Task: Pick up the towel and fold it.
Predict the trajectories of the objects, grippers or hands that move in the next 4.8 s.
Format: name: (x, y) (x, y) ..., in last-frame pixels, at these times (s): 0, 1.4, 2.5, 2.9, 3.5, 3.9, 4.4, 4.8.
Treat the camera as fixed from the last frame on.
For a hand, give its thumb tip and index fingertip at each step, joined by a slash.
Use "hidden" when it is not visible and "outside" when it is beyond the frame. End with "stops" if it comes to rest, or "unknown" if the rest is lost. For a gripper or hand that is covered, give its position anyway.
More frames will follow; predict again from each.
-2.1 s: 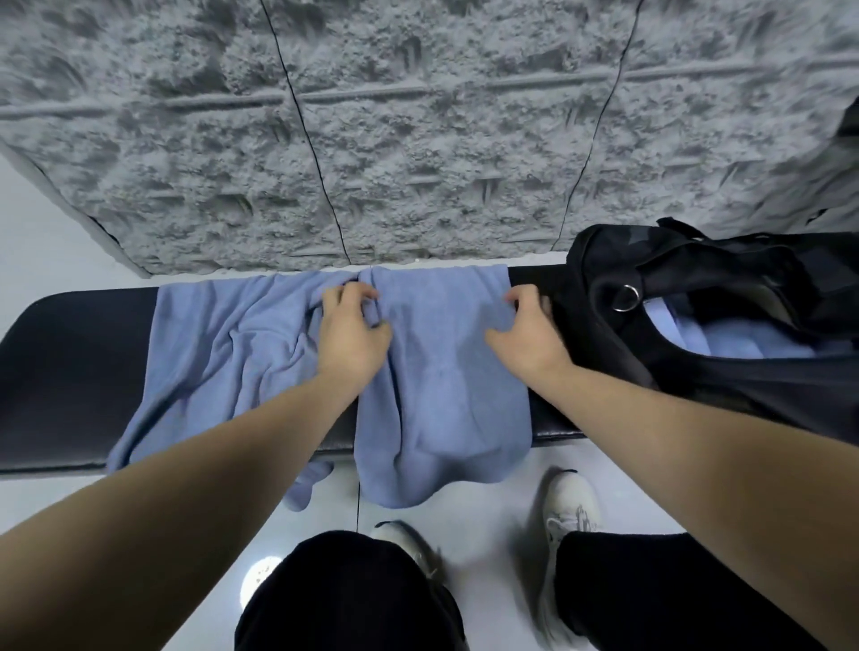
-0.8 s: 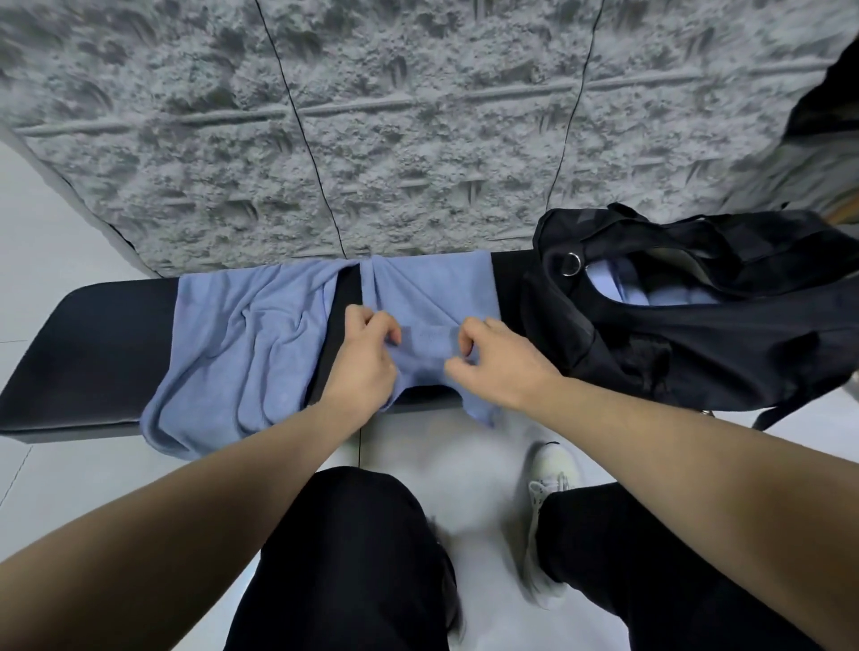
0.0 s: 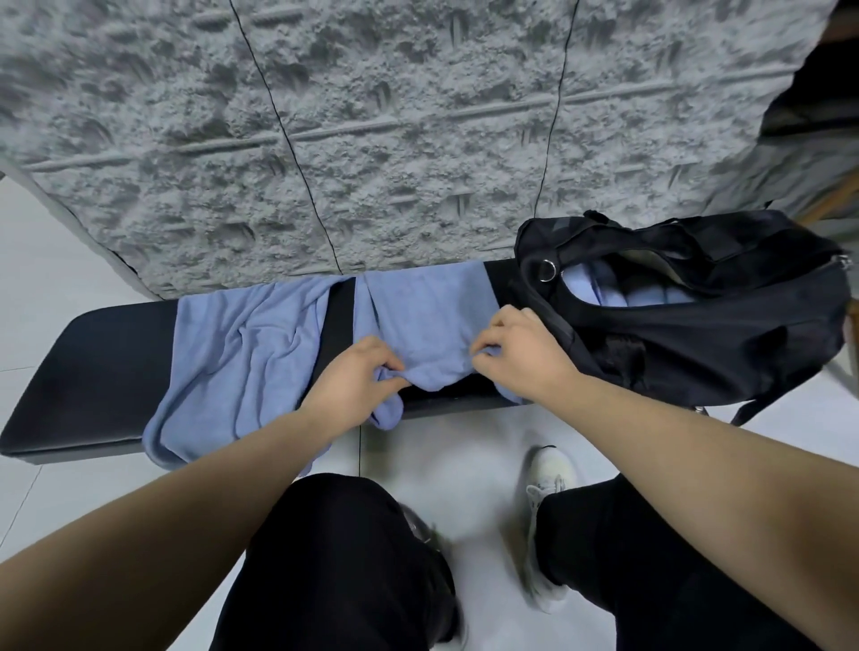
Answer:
light blue towel: (427, 329) (435, 333) (426, 328) (430, 328) (437, 333) (443, 351) (443, 366) (442, 391)
left hand: (405, 378)/(401, 372) (378, 383)/(399, 379) (366, 382)/(382, 346) (350, 386)/(346, 374) (317, 392)/(337, 381) (358, 414)/(366, 389) (366, 444)/(330, 445) (350, 460)/(324, 458)
right hand: (481, 350)/(471, 356) (482, 378)/(474, 377) (528, 368)/(516, 356) (594, 344)/(545, 360) (556, 370)/(552, 369) (609, 389)/(584, 391) (577, 415)/(584, 419) (577, 438)/(586, 425)

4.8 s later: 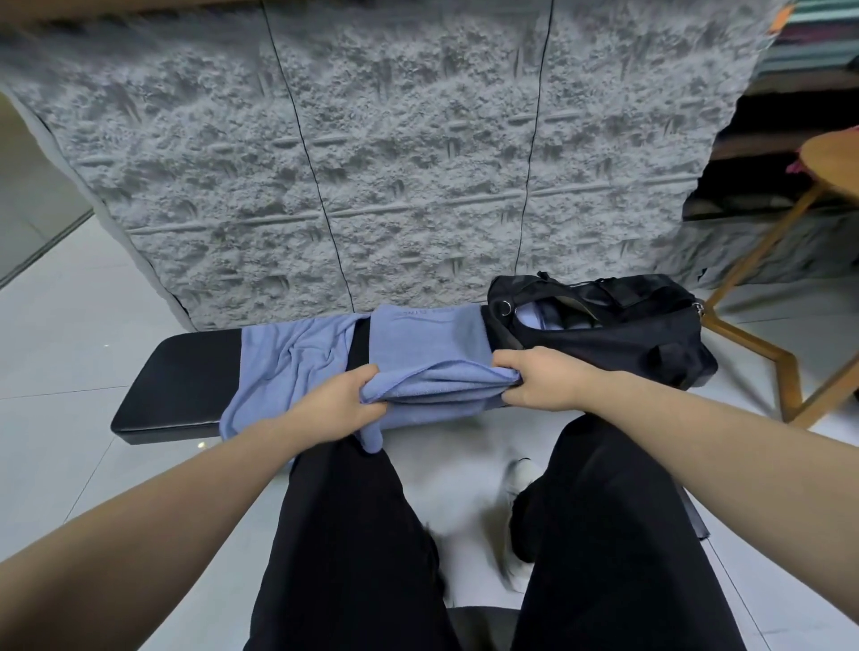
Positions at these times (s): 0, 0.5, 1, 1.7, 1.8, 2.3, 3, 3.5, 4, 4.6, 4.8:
light blue towel: (432, 365) (429, 390) (421, 369) (425, 375) (426, 376) (425, 371) (418, 363) (420, 345) (431, 333) (412, 331) (409, 336)
left hand: (380, 405)/(366, 400) (386, 375)/(375, 379) (367, 318)/(363, 335) (371, 329)/(363, 340) (375, 327)/(367, 336) (374, 320)/(372, 326) (341, 328)/(344, 340) (319, 312)/(328, 319) (307, 283)/(315, 286) (287, 270)/(294, 267) (296, 271)/(295, 276)
right hand: (508, 394)/(511, 385) (486, 369)/(499, 370) (471, 339)/(475, 343) (470, 322)/(460, 326) (473, 324)/(465, 329) (475, 325)/(477, 325) (473, 314)/(464, 308) (484, 294)/(483, 277) (516, 250)/(535, 259) (515, 237)/(510, 248) (499, 244)/(495, 252)

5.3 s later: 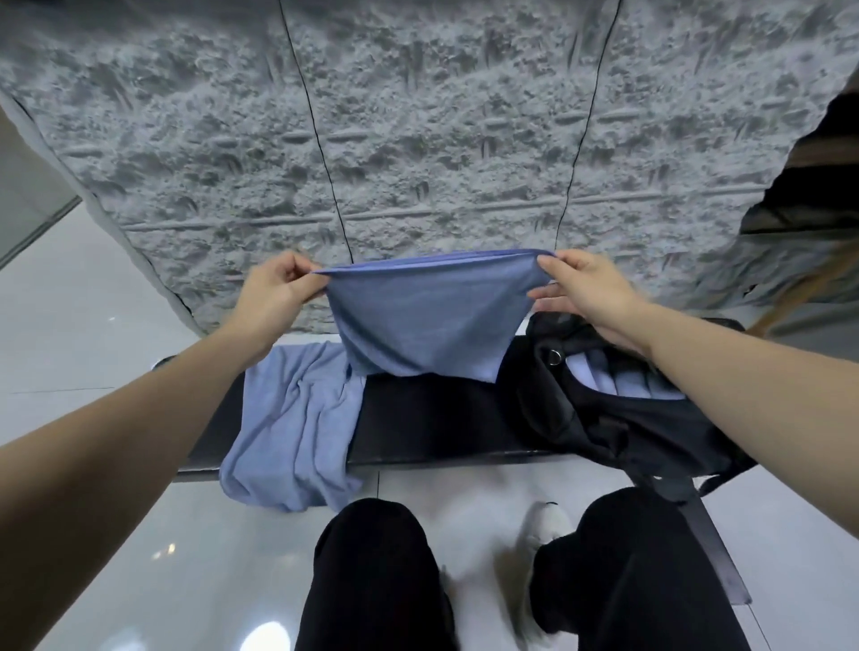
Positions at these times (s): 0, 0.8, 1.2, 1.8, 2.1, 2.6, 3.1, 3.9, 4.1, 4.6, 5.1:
light blue towel: (432, 314) (425, 407) (437, 417) (436, 409) (437, 405) (427, 378) (426, 412) (425, 402) (426, 420) (452, 408) (454, 438)
left hand: (323, 281)/(318, 282) (332, 423)/(327, 430) (355, 402)/(356, 405) (376, 362)/(369, 370) (382, 355)/(378, 364) (360, 348)/(350, 352) (355, 366)/(336, 368) (356, 376)/(342, 383) (350, 381)/(334, 391) (349, 404)/(341, 417) (335, 427)/(332, 431)
right hand: (538, 262)/(534, 270) (522, 406)/(519, 415) (528, 412)/(522, 421) (499, 370)/(495, 378) (494, 361)/(489, 367) (502, 347)/(489, 351) (493, 390)/(480, 400) (497, 382)/(481, 380) (507, 390)/(490, 392) (553, 376)/(534, 365) (552, 402)/(536, 390)

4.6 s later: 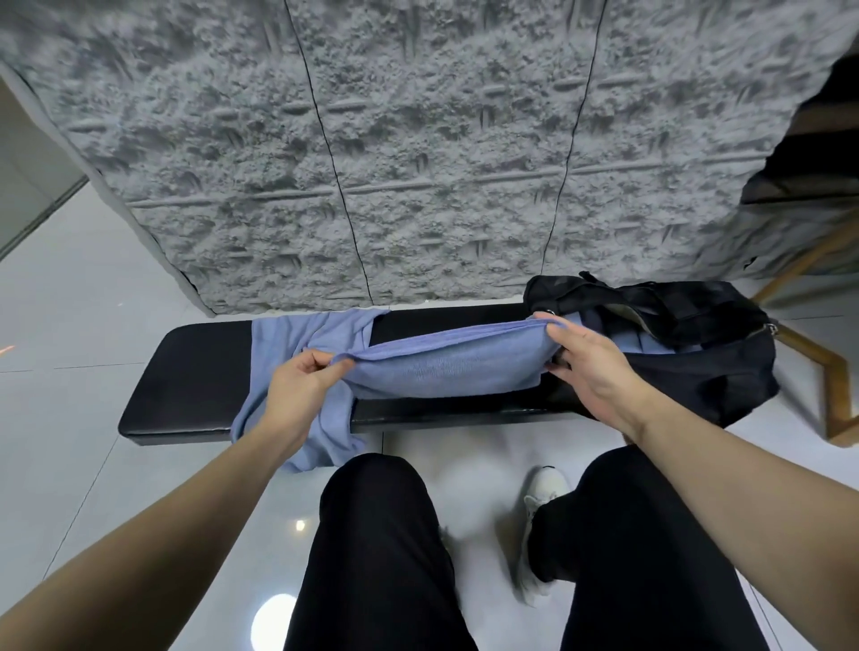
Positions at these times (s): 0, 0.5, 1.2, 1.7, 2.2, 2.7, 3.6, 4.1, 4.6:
light blue towel: (450, 360) (451, 387) (446, 378) (436, 387) (432, 392) (417, 363) (446, 361) stops
left hand: (352, 357)/(344, 368) (338, 378)/(335, 380) (334, 384)/(331, 384) (338, 372)/(334, 373) (330, 400)/(334, 389) (350, 325)/(345, 331) (400, 312)/(398, 302) (385, 349)/(374, 343) (387, 321)/(402, 301)
right hand: (547, 329)/(529, 319) (546, 352)/(531, 341) (528, 358)/(516, 332) (529, 362)/(497, 356) (510, 374)/(502, 360) (478, 340)/(491, 346) (500, 365)/(496, 383) (483, 370)/(490, 359) (461, 340)/(474, 340)

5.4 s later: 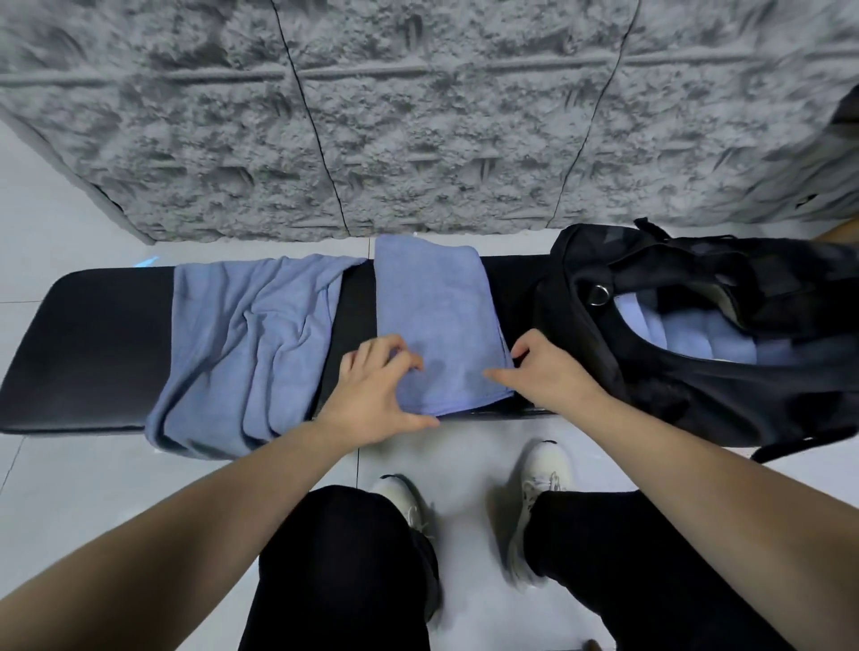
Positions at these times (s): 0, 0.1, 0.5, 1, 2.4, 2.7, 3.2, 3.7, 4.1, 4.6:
light blue towel: (438, 326) (439, 328) (441, 333) (436, 334) (447, 349) stops
left hand: (435, 423)/(420, 372) (428, 428)/(420, 379) (390, 415)/(393, 413) (389, 422)/(395, 400) (395, 400)/(411, 400) (388, 403)/(410, 405) (413, 435)/(413, 412) (410, 401)/(414, 401) (408, 387)/(418, 384) (419, 417)/(414, 399)
right hand: (486, 369)/(516, 362) (484, 374)/(517, 362) (516, 396)/(512, 398) (468, 408)/(476, 388) (498, 408)/(490, 411) (502, 401)/(485, 399) (487, 412)/(475, 397) (504, 406)/(487, 398) (499, 388)/(486, 381) (492, 400)/(484, 390)

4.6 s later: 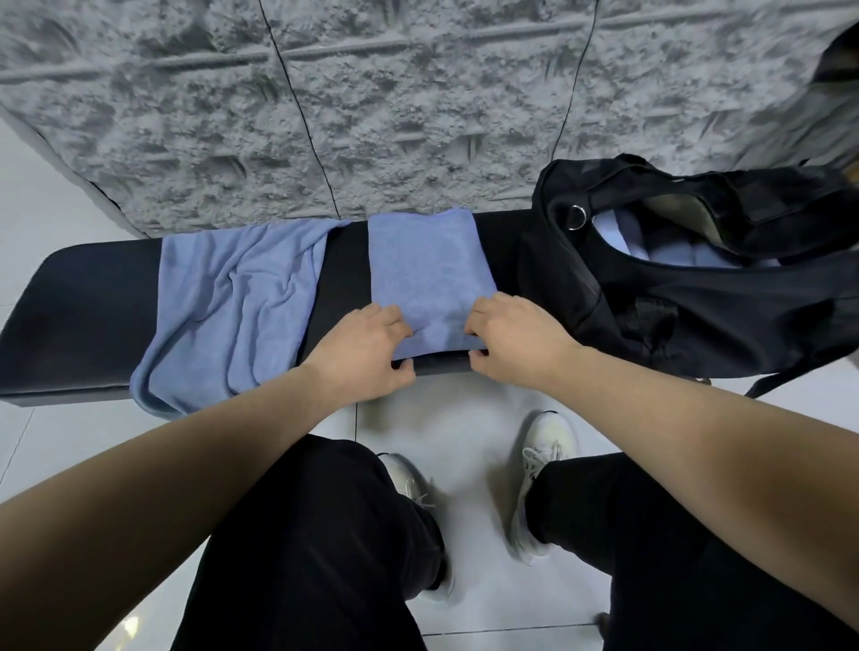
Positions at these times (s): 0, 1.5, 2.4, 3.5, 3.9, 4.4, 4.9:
light blue towel: (429, 283) (433, 289) (435, 295) (438, 301) (437, 298) (441, 312) (438, 308)
left hand: (403, 356)/(400, 345) (391, 332)/(409, 320) (403, 344)/(413, 323) (400, 328)/(403, 323) (407, 356)/(407, 326) (421, 347)/(411, 347) (416, 328)/(407, 340)
right hand: (477, 338)/(470, 333) (492, 320)/(469, 317) (488, 335)/(464, 313) (477, 357)/(461, 332) (477, 330)/(451, 310) (481, 338)/(460, 323) (468, 352)/(446, 313)

